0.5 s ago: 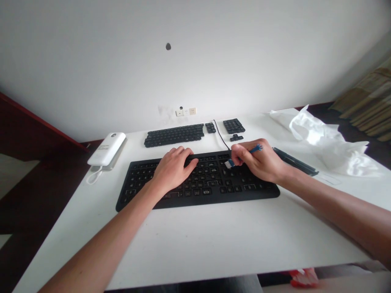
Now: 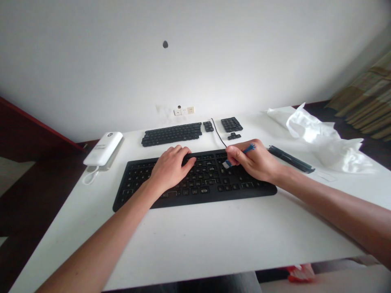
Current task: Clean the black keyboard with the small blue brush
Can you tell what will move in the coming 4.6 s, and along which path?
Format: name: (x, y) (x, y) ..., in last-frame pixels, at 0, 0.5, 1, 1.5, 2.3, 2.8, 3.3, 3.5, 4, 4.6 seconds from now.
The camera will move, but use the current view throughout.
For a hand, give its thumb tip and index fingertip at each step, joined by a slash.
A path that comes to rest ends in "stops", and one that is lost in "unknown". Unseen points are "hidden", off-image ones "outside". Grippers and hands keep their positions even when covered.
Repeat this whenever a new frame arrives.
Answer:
small blue brush: (239, 155) (238, 157) (233, 146) (231, 151) (229, 155) (234, 147) (230, 155) (234, 149) (235, 146) (236, 143)
right hand: (226, 147)/(237, 164) (225, 148)/(237, 164) (225, 150)/(224, 156) (222, 156)/(230, 166) (223, 159)/(228, 167) (224, 156)/(228, 163) (222, 160)/(227, 168) (223, 157)/(227, 165) (228, 144)/(225, 158) (226, 146)/(224, 157)

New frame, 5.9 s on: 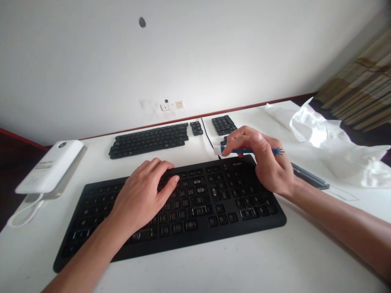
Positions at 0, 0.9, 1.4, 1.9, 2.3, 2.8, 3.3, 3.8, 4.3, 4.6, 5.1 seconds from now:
small blue brush: (247, 151) (247, 176) (251, 165) (255, 180) (251, 186) (246, 194) (248, 223) (240, 226) (235, 249) (226, 243) (249, 226)
right hand: (256, 133)/(228, 156) (245, 144)/(255, 178) (248, 150)/(250, 179) (258, 158)/(260, 192) (246, 155)/(255, 203) (232, 173)/(253, 212) (225, 195)/(252, 235) (226, 211)/(244, 250) outside/(220, 259) (223, 258)/(211, 265) (226, 199)/(240, 244)

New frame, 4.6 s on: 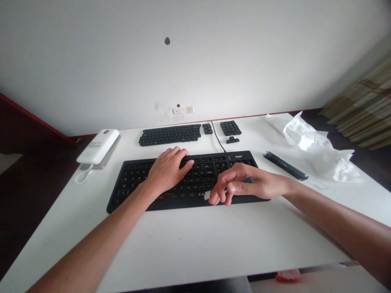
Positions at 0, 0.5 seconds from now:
small blue brush: (229, 188) (243, 182)
right hand: (227, 191)/(218, 204) (230, 164)/(237, 198)

